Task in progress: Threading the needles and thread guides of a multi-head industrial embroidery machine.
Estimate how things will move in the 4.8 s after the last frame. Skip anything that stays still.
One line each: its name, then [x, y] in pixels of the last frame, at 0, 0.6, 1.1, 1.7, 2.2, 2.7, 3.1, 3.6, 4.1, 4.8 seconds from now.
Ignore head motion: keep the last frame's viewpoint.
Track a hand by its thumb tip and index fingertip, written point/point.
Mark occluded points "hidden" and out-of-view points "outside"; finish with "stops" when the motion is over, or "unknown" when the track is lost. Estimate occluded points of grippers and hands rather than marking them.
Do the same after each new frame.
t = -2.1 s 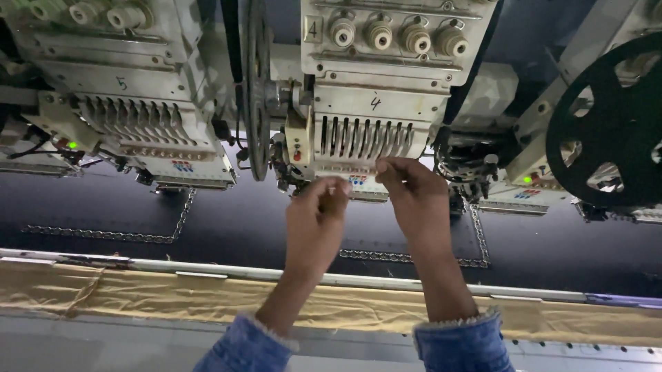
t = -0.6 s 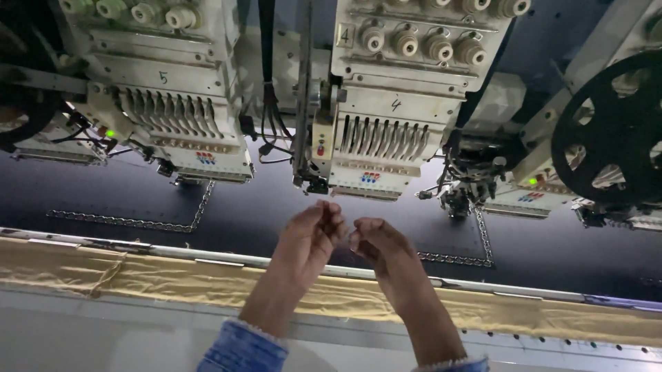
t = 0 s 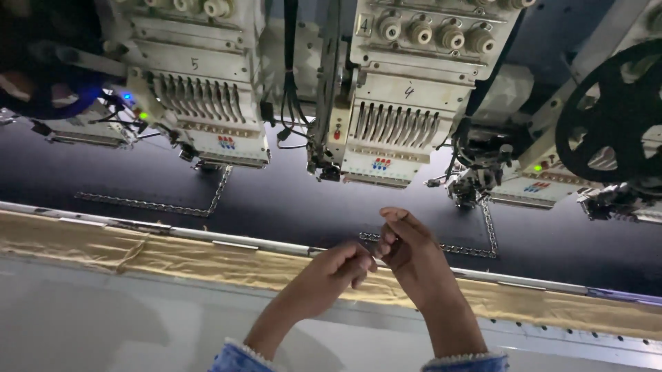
thin embroidery thread: [376, 240] [385, 300] [372, 271] [349, 263] [336, 294] [377, 280] [380, 244] [385, 183] [384, 165] [388, 157]
left hand: [363, 262]/[364, 272] [367, 358]/outside [314, 288]/[322, 283] [314, 262]/[320, 257] [311, 315]/[315, 288] [375, 230]/[374, 218] [381, 248]/[381, 238] [378, 177]/[382, 190] [380, 171]/[385, 172] [383, 162]/[387, 161]
right hand: [388, 219]/[386, 215] [395, 268]/[398, 270] [409, 287]/[399, 278] [383, 283]/[376, 278] [361, 304]/[358, 308] [378, 334]/[376, 326] [365, 262]/[364, 222] [394, 183]/[389, 183] [393, 161]/[391, 156] [395, 152]/[392, 148]

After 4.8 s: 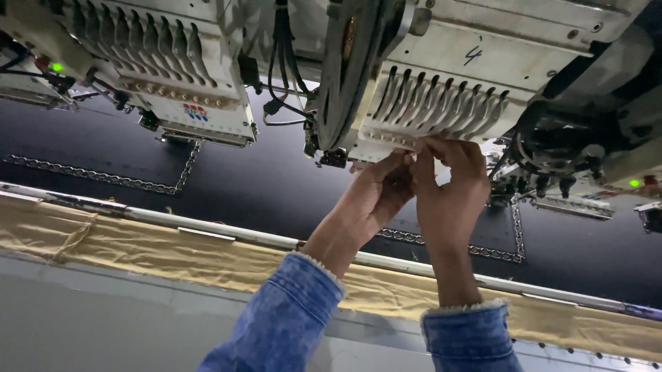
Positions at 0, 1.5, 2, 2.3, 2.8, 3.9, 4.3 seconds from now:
thin embroidery thread: [414, 150] [403, 183] [399, 178] [394, 181] [394, 180] [378, 251] [359, 302]
left hand: [404, 153]/[410, 152] [380, 192]/[376, 201] [389, 180]/[388, 189] [392, 178]/[386, 188] [387, 180]/[387, 189] [367, 280]/[362, 285] [365, 271]/[356, 280]
right hand: [427, 147]/[423, 140] [416, 173]/[410, 169] [408, 169]/[405, 167] [400, 176]/[397, 172] [405, 175]/[402, 172] [392, 222]/[385, 219] [370, 341]/[350, 329]

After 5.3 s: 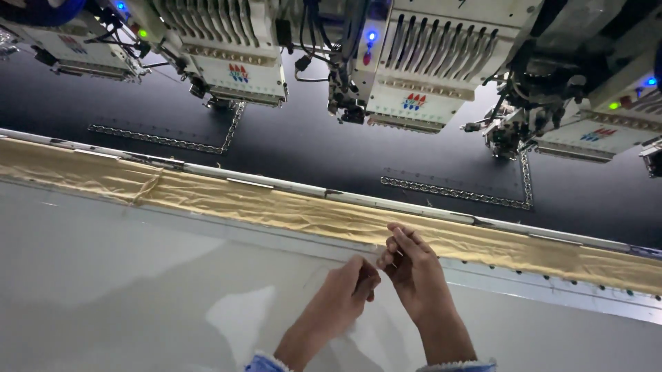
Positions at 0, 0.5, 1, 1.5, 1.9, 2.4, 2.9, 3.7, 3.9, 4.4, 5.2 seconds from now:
thin embroidery thread: [383, 253] [374, 269] [390, 249] [390, 186] [381, 170] [389, 171] [381, 181] [386, 175] [406, 167] [433, 147] [429, 131]
left hand: [374, 276]/[371, 285] [361, 290]/[362, 300] [398, 204]/[402, 217] [385, 199]/[387, 196] [375, 169]/[378, 166] [385, 163]/[383, 196] [376, 182]/[377, 178] [381, 165]/[390, 167] [397, 201]/[405, 205] [418, 192]/[430, 195] [387, 191]/[394, 198]
right hand: [395, 232]/[390, 226] [382, 246]/[379, 248] [387, 292]/[383, 294] [411, 161]/[359, 186] [388, 171]/[385, 177] [394, 178]/[389, 178] [385, 184]/[383, 180] [394, 180]/[386, 191] [407, 141]/[400, 155] [438, 137]/[437, 145] [435, 132]/[431, 132]

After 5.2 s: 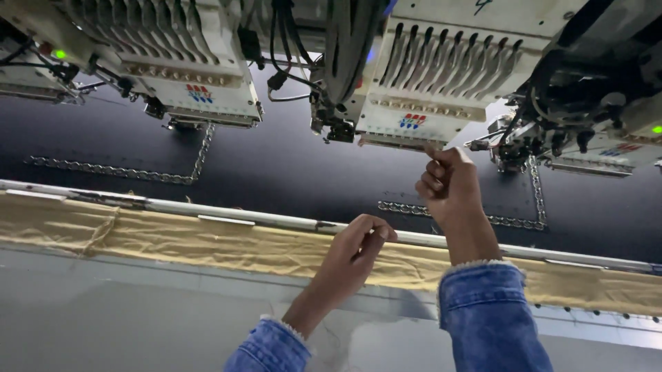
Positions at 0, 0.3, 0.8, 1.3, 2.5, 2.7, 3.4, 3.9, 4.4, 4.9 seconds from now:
thin embroidery thread: [427, 151] [423, 143] [420, 167] [424, 133] hidden hidden hidden hidden hidden hidden
loose reddish thread scrap: [317, 351] [317, 351] [317, 351] [317, 351] [317, 351] [317, 351] [317, 351] outside outside outside
left hand: [383, 230]/[392, 238] [381, 233]/[391, 240] [376, 245]/[376, 261] [369, 239]/[381, 252] [305, 305]/[316, 299] outside/[334, 338] outside/[357, 367] [342, 359]/[341, 360] outside/[334, 355] outside
right hand: [434, 152]/[429, 152] [432, 147]/[420, 141] [420, 174]/[424, 178] [432, 140]/[421, 129] [401, 239]/[395, 224] [387, 296]/[384, 278] [373, 355]/[359, 330] outside/[362, 338] outside/[363, 332] outside/[351, 345]

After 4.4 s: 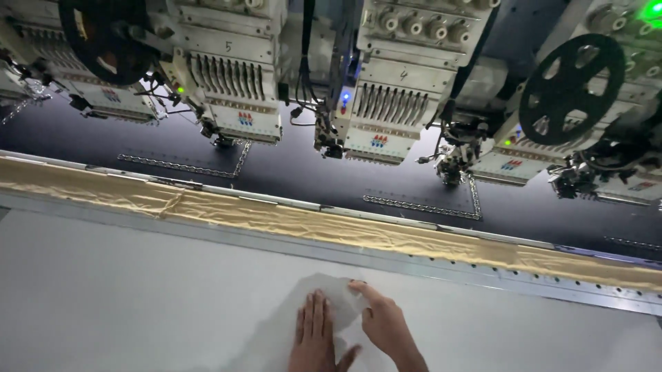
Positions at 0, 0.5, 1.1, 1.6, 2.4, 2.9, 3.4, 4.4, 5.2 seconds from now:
loose reddish thread scrap: [325, 300] [327, 313] [325, 355] [377, 316] [384, 202] [388, 204] [403, 202] [360, 203] [355, 196]
left hand: [360, 345]/[327, 301] [326, 329]/[330, 326] [302, 324]/[304, 332] [367, 323]/[372, 323] [380, 211]/[384, 210] [383, 208]/[381, 207] [398, 211]/[400, 204] [354, 204]/[353, 201] [354, 196]/[355, 195]
right hand: [374, 313]/[349, 286] [361, 333]/[340, 294] outside [388, 320]/[384, 320] [406, 211]/[402, 215] [402, 209]/[403, 216] [401, 199]/[396, 202] [384, 211]/[387, 214] [393, 209]/[392, 199]

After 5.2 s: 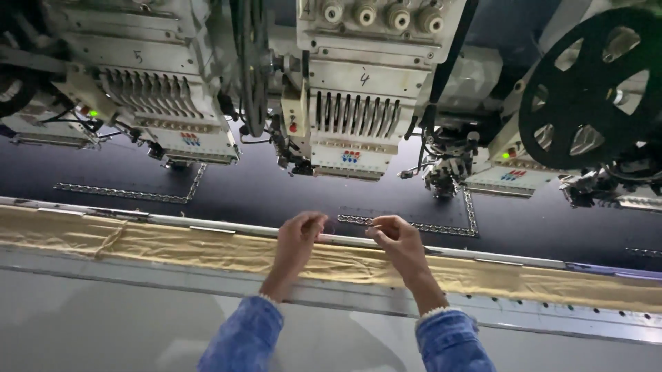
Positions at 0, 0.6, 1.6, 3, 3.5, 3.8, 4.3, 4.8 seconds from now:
loose reddish thread scrap: [327, 219] [369, 228] [359, 235] outside outside outside hidden hidden
left hand: [324, 221]/[326, 219] [354, 236]/[354, 240] [341, 254]/[352, 243] outside outside unknown
right hand: [372, 234]/[371, 220] [380, 240]/[381, 233] [370, 247]/[363, 235] outside outside outside unknown

